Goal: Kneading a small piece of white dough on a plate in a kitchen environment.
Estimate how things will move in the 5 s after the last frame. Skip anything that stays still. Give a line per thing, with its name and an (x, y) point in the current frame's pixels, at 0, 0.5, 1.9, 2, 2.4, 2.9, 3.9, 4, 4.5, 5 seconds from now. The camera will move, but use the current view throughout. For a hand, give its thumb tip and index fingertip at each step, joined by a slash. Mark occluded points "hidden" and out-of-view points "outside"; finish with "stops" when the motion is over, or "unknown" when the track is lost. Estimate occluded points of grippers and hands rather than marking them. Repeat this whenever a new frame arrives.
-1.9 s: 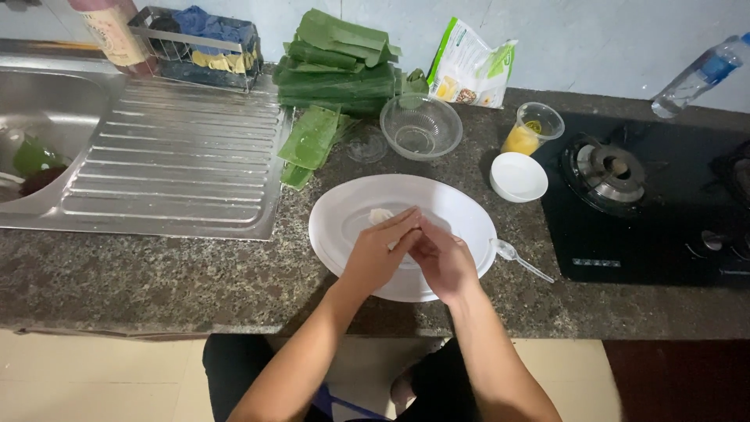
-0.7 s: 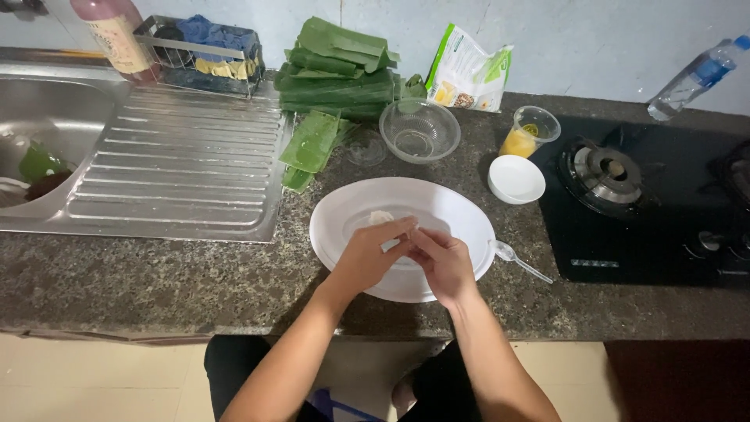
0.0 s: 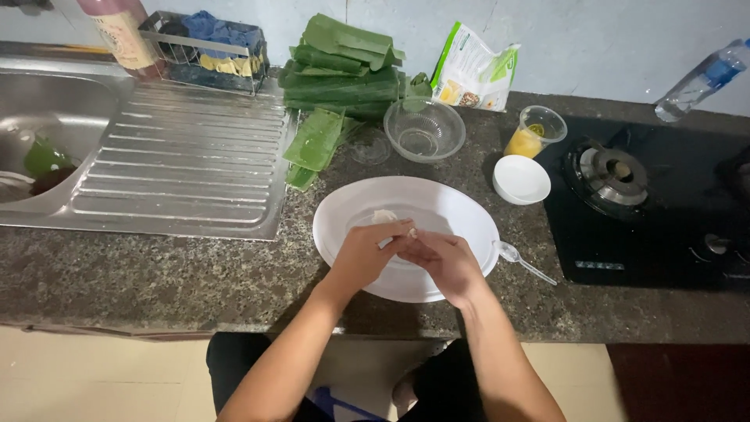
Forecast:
left hand: (406, 238)/(414, 226) (408, 233)/(416, 217) (416, 231)/(425, 209) (416, 232)/(425, 207) (415, 232)/(421, 208) (413, 229)/(421, 215) (409, 222)/(421, 233) (412, 220)/(422, 232) (413, 220)/(422, 232) (413, 220)/(418, 223)
right hand: (419, 230)/(406, 237) (413, 223)/(406, 227) (420, 220)/(413, 224) (422, 218)/(414, 222) (435, 213)/(409, 221) (448, 211)/(406, 223) (411, 233)/(418, 215) stops

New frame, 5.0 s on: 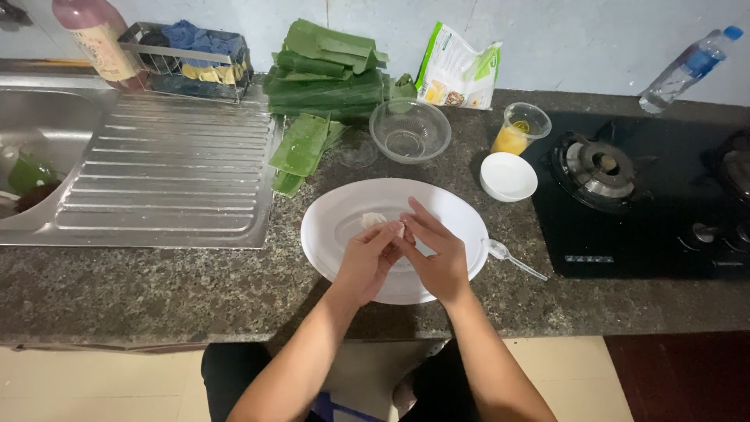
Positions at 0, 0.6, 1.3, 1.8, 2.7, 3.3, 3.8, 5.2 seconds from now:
small piece of white dough: (401, 231) (405, 230) (408, 234) hidden hidden hidden (383, 228) hidden
larger lump of white dough: (373, 220) (373, 220) (373, 220) (373, 220) hidden hidden hidden (392, 218)
left hand: (398, 223)/(404, 226) (403, 222)/(412, 225) (407, 224)/(414, 233) (405, 224)/(412, 221) (409, 214)/(409, 220) (378, 218)/(377, 205) (373, 225)/(371, 224) (392, 217)/(394, 216)
right hand: (397, 240)/(402, 215) (402, 237)/(403, 219) (399, 242)/(404, 221) (401, 238)/(405, 218) (403, 234)/(401, 218) (397, 228)/(394, 221) (380, 236)/(378, 223) (419, 253)/(416, 245)

